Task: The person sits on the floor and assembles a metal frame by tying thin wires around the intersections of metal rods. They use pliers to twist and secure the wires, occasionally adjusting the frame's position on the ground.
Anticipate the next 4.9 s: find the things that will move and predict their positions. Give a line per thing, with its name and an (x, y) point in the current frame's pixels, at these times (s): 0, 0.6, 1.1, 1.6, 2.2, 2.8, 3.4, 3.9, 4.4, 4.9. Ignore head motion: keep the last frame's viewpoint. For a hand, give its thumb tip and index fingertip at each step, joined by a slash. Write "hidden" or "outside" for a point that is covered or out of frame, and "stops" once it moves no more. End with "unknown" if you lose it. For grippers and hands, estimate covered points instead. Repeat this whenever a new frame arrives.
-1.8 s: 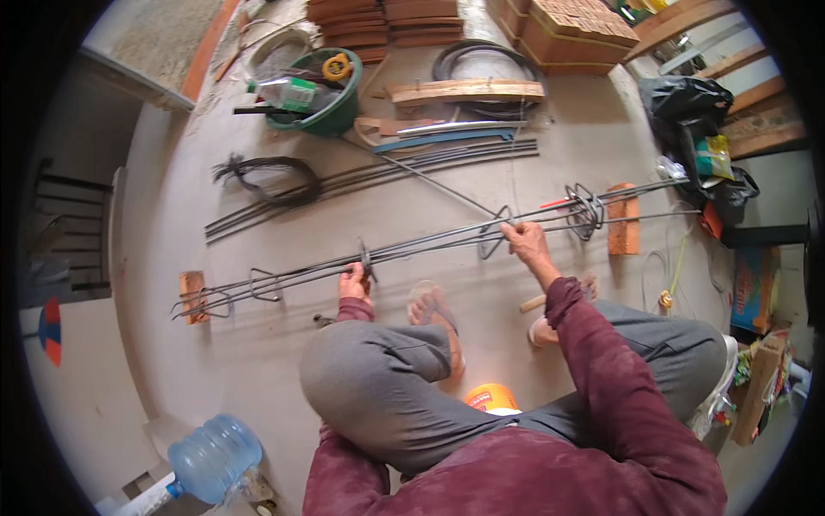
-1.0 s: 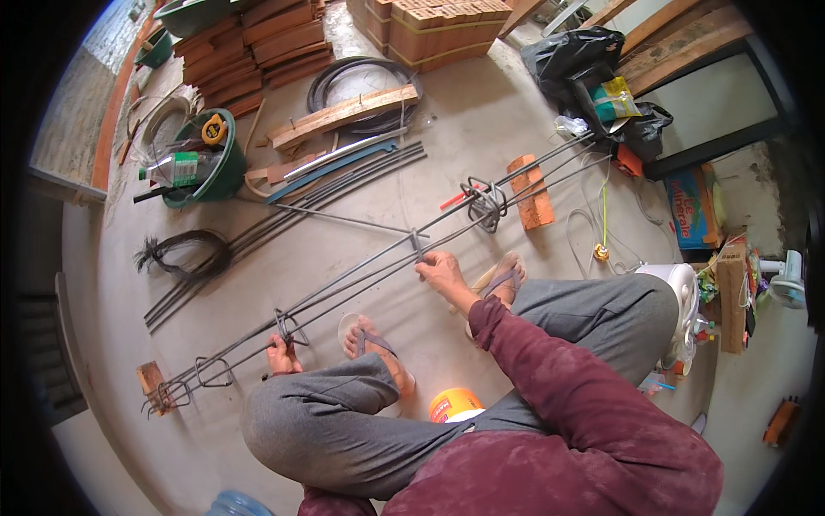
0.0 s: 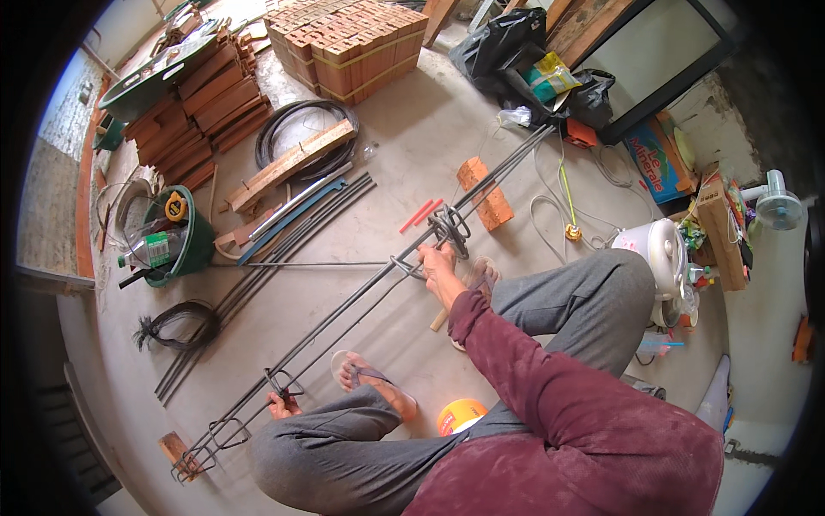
rebar frame with stirrups: (358, 304) (340, 319) (321, 331) (337, 321) (344, 322) (324, 328) (344, 309) (317, 324) stops
left hand: (271, 393)/(271, 391) (282, 389)/(288, 394) (196, 436)/(204, 433) (379, 310)/(369, 307) (397, 297)/(388, 297) (394, 280)/(390, 281) (390, 284)/(382, 286) (307, 260)/(322, 250) (205, 292)/(201, 290) (88, 346)/(95, 335)
right hand: (420, 252)/(428, 246) (418, 256)/(427, 275) (394, 282)/(403, 285) (380, 296)/(384, 304) (394, 295)/(386, 288) (401, 291)/(402, 271) (470, 305)/(470, 301) (470, 320)/(470, 315) (502, 267)/(497, 265) (527, 148)/(522, 160)

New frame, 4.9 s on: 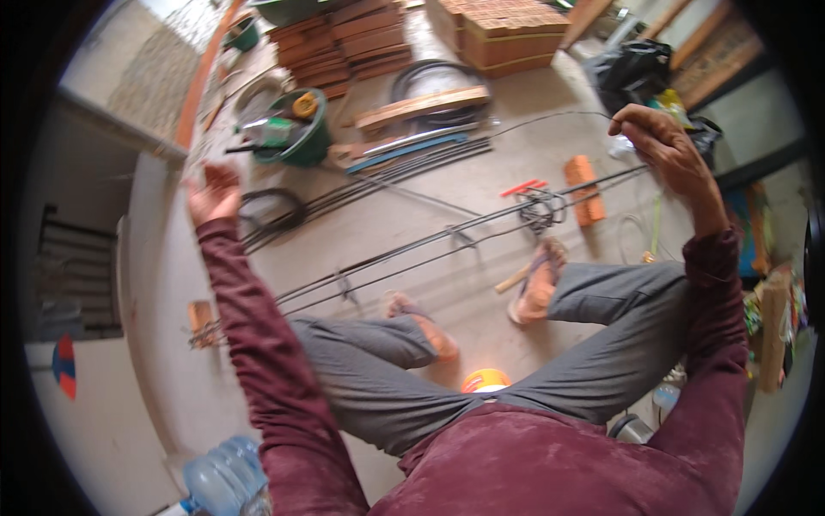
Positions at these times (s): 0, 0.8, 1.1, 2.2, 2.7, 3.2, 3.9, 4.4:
thin tie wire strand: (554, 116) (572, 134) (579, 142) (435, 184) (425, 194) (412, 188) (514, 191) hidden
left hand: (184, 177)/(199, 167) (211, 184)/(220, 180) (360, 197)/(367, 198) (354, 138)/(364, 137) (350, 150)/(359, 148) (336, 142)/(346, 136) (479, 195)/(477, 199) (348, 235)/(251, 178)
right hand: (625, 129)/(620, 138) (588, 125)/(582, 137) (663, 53)/(641, 50) (530, 228)/(530, 210) (528, 227)/(531, 222) (514, 235)/(522, 230) (593, 93)/(580, 105) (558, 173)/(564, 190)

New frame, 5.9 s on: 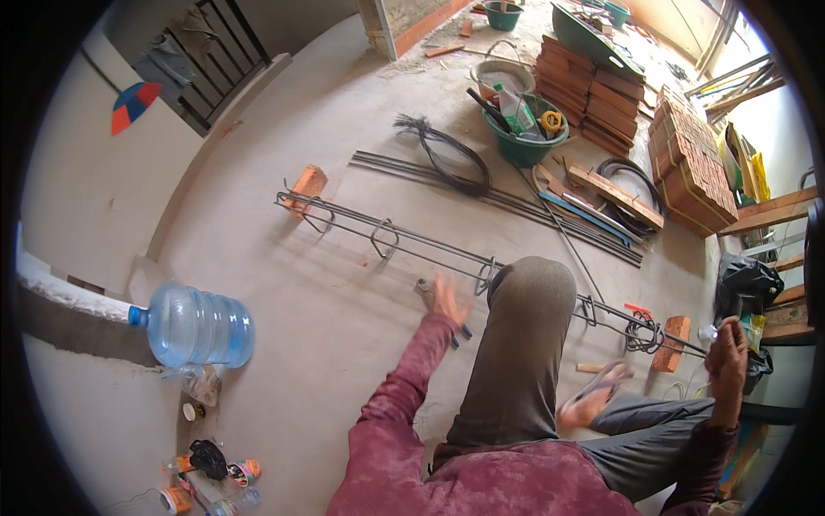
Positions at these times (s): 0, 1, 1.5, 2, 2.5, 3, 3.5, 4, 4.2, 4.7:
thin tie wire strand: hidden hidden (590, 345) (535, 380) (532, 370) (535, 373) (538, 375) (651, 269) (642, 269) (656, 277)
left hand: (475, 304)/(452, 274) (549, 247)/(537, 231) (584, 380)/(561, 377) (531, 424)/(518, 399) (535, 419)/(526, 402) (520, 422)/(525, 402) (524, 405)/(519, 402) (547, 375)/(551, 375) (554, 379)/(558, 380) (313, 373)/(299, 367)
right hand: (730, 324)/(725, 331) (651, 338)/(651, 340) (589, 363)/(590, 368) (566, 397)/(565, 393) (559, 399)/(561, 391) (564, 392)/(566, 386) (566, 388)/(568, 384) (613, 332)/(612, 329) (616, 324)/(615, 323) (626, 306)/(620, 306)

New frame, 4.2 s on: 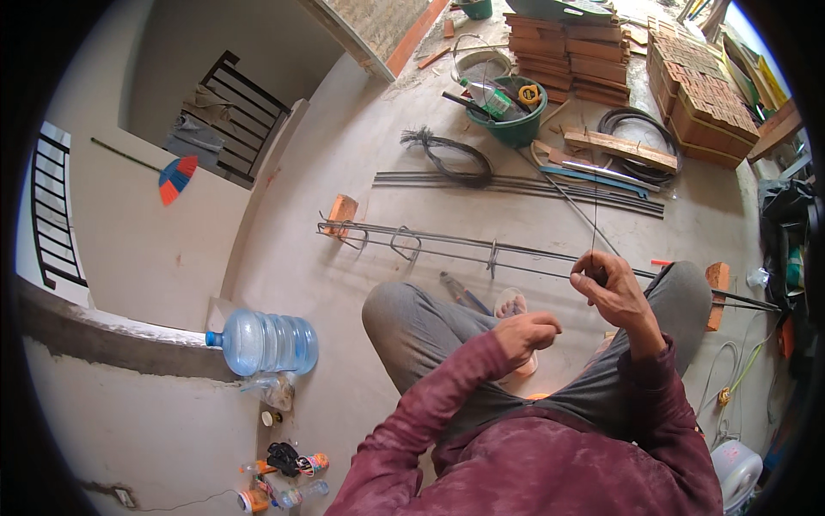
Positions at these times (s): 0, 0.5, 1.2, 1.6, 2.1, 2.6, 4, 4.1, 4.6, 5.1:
thin tie wire strand: (596, 213) (610, 220) (368, 221) (288, 228) (387, 197) (353, 179) (407, 191) (409, 190) (423, 183) hidden
orange tub with white lid: (538, 396) (538, 396) (538, 396) (538, 396) (520, 409) (520, 397) (391, 364) stops
left hand: (538, 345)/(540, 345) (317, 350)/(306, 346) (284, 289)/(316, 237) (303, 223)/(322, 218) (423, 393)/(428, 398) (441, 385)/(449, 387) (336, 384)/(339, 393) (330, 378)/(332, 387) (303, 295)/(302, 303) (361, 208)/(369, 212)
right hand: (577, 277)/(580, 277) (578, 256)/(579, 258) (370, 291)/(382, 278) (331, 236)/(342, 234) (391, 214)/(412, 217) (363, 208)/(379, 215) (408, 212)/(428, 224) (407, 217)/(427, 228) (414, 198)/(426, 211) (412, 210)/(427, 213)

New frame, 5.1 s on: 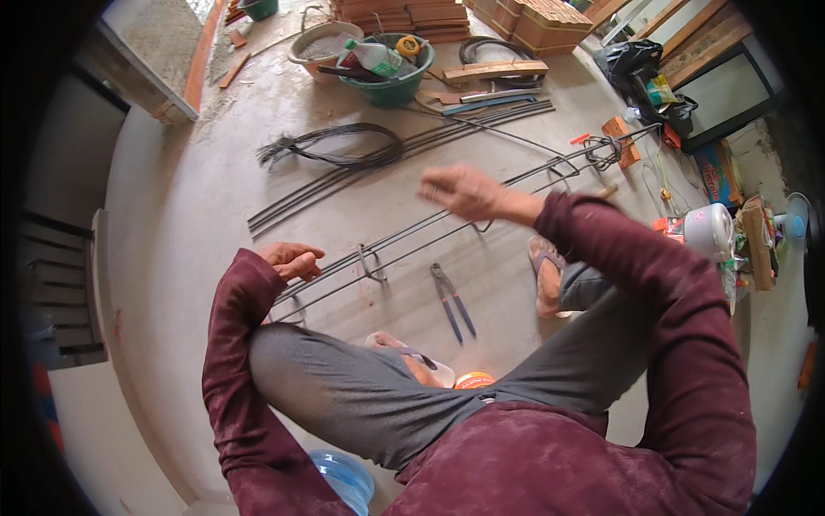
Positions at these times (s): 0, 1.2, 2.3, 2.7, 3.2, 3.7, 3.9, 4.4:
rebar frame with stirrups: (438, 226) (421, 239) stops
blue-handled pliers: (450, 301) (434, 300) (394, 310) (387, 314) (388, 316) (402, 313) (392, 317) (388, 319)
left hand: (304, 255)/(309, 258) (348, 277)/(347, 287) (367, 268)/(373, 276) stops
right hand: (417, 195)/(430, 192) (436, 313)/(446, 293) (407, 329)/(411, 330) (397, 327)/(404, 332) (391, 328)/(402, 339) (408, 322)/(415, 323) (396, 326)/(400, 331) (394, 326)/(406, 331)

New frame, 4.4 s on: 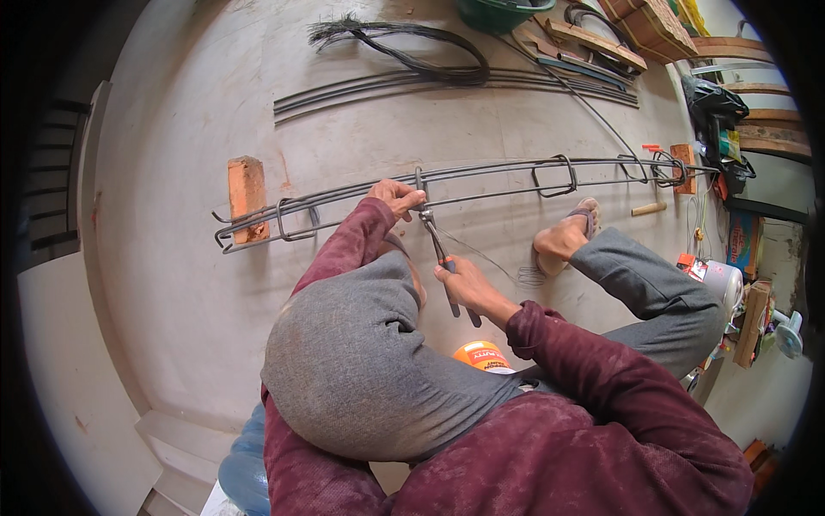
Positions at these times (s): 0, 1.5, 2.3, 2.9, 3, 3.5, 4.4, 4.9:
blue-handled pliers: (442, 261) (448, 251) (468, 248) (461, 256) (460, 256) (458, 258) (575, 249) (595, 227)
right hand: (440, 267)/(447, 276) (444, 266)/(457, 244) (463, 269)/(463, 260) (454, 264)/(464, 269) (453, 265)/(464, 269) (446, 263)/(461, 272) (573, 269)/(566, 252) (611, 252)/(593, 235)

